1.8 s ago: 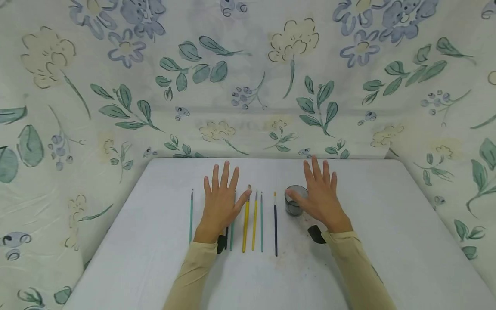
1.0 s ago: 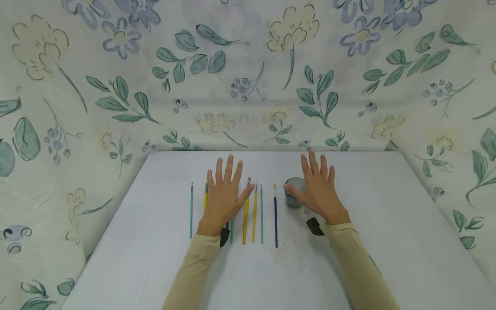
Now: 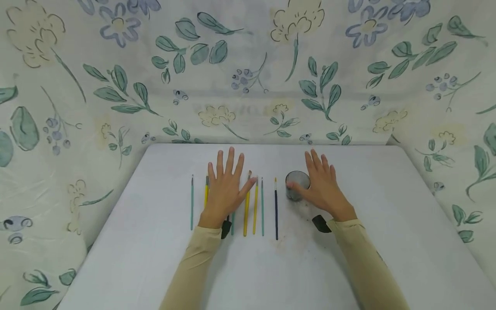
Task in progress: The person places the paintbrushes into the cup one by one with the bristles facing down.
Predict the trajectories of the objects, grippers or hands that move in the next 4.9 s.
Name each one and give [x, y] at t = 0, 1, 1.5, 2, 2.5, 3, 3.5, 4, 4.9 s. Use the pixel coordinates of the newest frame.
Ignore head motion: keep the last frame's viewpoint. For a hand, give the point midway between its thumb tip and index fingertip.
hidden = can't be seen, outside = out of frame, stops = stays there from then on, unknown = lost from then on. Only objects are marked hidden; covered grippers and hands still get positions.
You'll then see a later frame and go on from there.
thin teal paintbrush: [192, 202] [192, 202] [192, 202] [192, 202] [192, 202] [192, 202] [192, 201] [193, 200] [198, 188]
right hand: [284, 168] [286, 179] stops

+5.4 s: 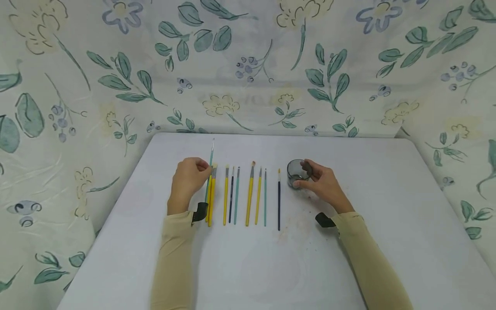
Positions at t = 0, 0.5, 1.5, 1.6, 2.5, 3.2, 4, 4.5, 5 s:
thin teal paintbrush: [210, 171] [227, 170] [251, 159] [252, 160] [276, 144] [289, 152] [287, 158] [299, 158] [299, 158]
left hand: [198, 170] [216, 166] [240, 163] [241, 162] [263, 143] [275, 152] [274, 158] [271, 159] [254, 155]

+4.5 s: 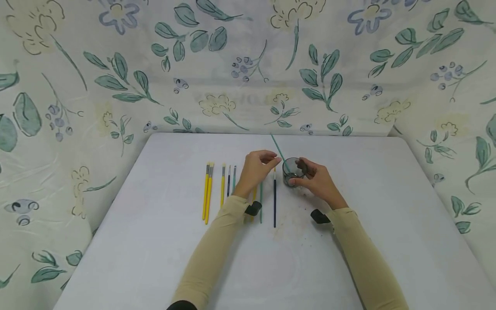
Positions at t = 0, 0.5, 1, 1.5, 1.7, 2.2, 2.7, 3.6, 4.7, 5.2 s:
yellow flat paintbrush: [206, 191] [206, 191] [206, 191] [206, 191] [206, 191] [206, 191] [205, 191] [211, 198] [216, 198] [225, 181]
yellow wide flat paintbrush: [209, 193] [209, 193] [209, 193] [209, 193] [209, 193] [209, 193] [211, 193] [223, 191] stops
left hand: [266, 157] [250, 153] [218, 155] [195, 166] [191, 172] [192, 187] [195, 192] [197, 196] [204, 198] [213, 183]

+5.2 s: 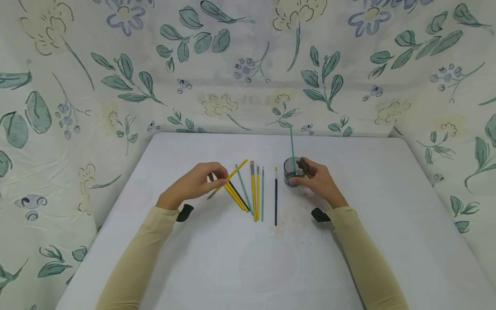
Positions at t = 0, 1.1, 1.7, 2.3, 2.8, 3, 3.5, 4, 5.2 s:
yellow flat paintbrush: [227, 179] [243, 147] [256, 142] [266, 142] [273, 145] [274, 145] [278, 150] [279, 152] [288, 152]
left hand: [216, 182] [231, 150] [243, 143] [253, 141] [259, 143] [261, 145] [265, 149] [266, 153] [241, 152]

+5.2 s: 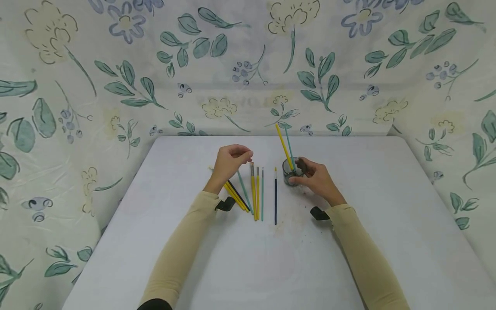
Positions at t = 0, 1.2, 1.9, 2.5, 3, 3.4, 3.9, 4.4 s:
left hand: [240, 153] [215, 179] [215, 186] [215, 189] [216, 192] [213, 196] [216, 196] [222, 186]

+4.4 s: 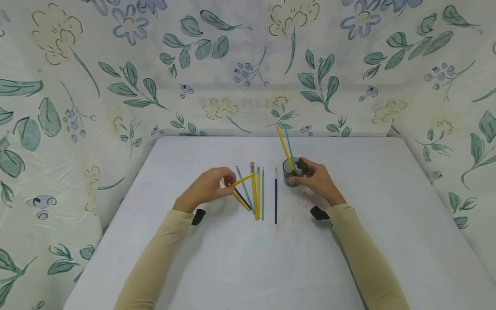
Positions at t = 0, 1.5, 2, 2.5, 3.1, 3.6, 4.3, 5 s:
yellow wide flat paintbrush: [232, 185] [255, 141] [265, 141] [273, 145] [276, 150] [279, 152] [286, 151] [286, 151]
left hand: [223, 186] [244, 142] [253, 140] [260, 144] [264, 149] [266, 152] [260, 152] [230, 158]

